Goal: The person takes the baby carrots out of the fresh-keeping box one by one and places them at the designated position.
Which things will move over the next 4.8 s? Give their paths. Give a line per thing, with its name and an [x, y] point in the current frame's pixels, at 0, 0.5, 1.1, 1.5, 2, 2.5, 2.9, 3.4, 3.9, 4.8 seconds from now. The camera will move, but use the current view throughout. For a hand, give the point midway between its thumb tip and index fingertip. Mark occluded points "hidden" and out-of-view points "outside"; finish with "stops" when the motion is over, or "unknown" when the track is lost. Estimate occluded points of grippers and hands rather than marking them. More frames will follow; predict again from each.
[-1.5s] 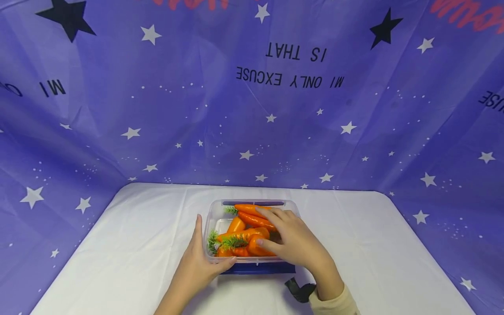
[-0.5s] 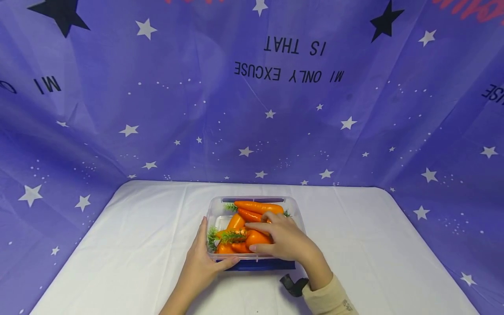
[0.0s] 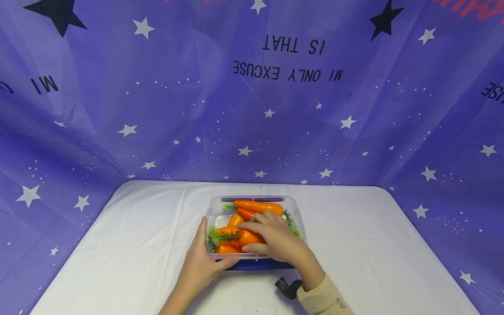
orange carrot with green leaves: [258, 241] [257, 233] [261, 226] [267, 221] [283, 212] [303, 208] [316, 206] [319, 209] [317, 216] [318, 225]
right hand: [238, 240] [238, 228] [240, 220] [248, 215] [269, 203] [289, 194] [304, 193] [310, 196] [309, 203] [308, 209]

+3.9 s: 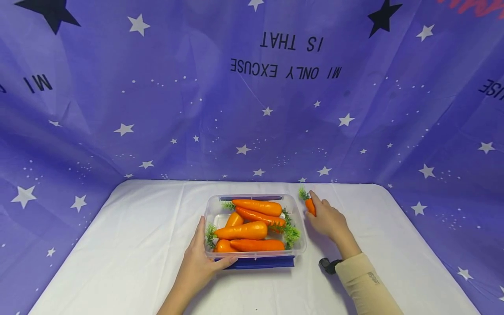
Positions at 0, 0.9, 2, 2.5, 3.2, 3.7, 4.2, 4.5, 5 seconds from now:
right hand: [308, 201] [307, 207] [308, 197] [284, 189] [243, 215] [236, 225] [236, 229] stops

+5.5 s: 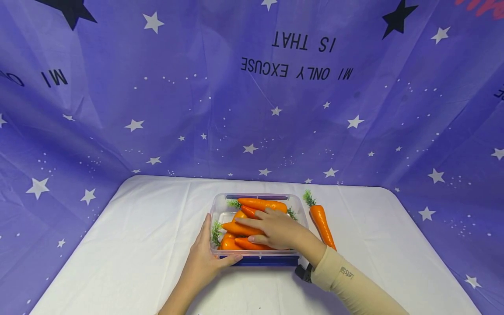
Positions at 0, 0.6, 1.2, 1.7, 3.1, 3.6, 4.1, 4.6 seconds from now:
light orange carrot with green leaves: [250, 229] [251, 227] [260, 214] [279, 204] [344, 215] [346, 220] [346, 224] [345, 227]
right hand: [240, 231] [243, 228] [255, 215] [273, 205] [336, 210] [338, 215] [337, 219] [336, 220]

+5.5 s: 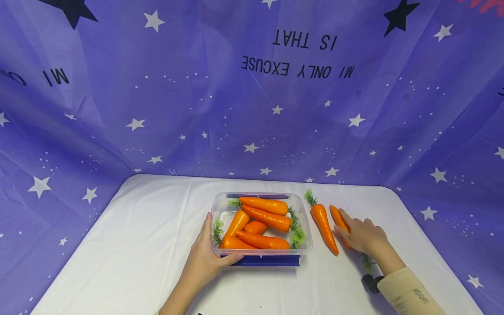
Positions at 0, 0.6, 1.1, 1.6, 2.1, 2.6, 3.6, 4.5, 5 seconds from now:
dark orange carrot with green leaves: [268, 218] [268, 218] [268, 218] [268, 218] [268, 219] [267, 219] [266, 220] [283, 199] [311, 196]
right hand: [337, 221] [316, 192] [275, 199] [259, 210] [257, 217] [258, 219] [257, 219] [277, 198] [304, 194]

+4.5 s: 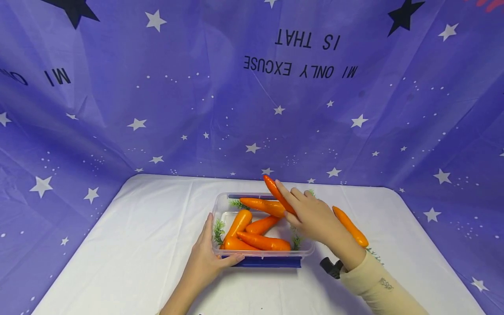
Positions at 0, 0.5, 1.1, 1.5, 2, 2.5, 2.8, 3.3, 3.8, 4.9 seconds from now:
dark orange carrot with green leaves: [284, 199] [313, 198] [343, 201] [359, 210] [370, 220] [370, 225] [370, 226] [370, 226] [369, 227] [374, 227]
right hand: [278, 199] [305, 195] [337, 197] [351, 207] [361, 216] [361, 219] [361, 221] [361, 221] [360, 221] [350, 205]

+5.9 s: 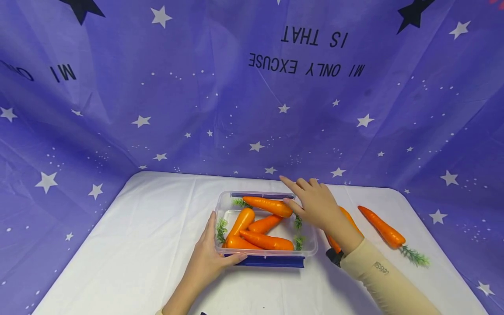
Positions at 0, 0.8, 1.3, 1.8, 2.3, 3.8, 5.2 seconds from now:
orange carrot with green leaves: [270, 206] [270, 206] [270, 206] [270, 204] [269, 204] [272, 191] [365, 194]
right hand: [282, 191] [261, 204] [259, 206] [261, 205] [259, 206] [265, 192] [358, 185]

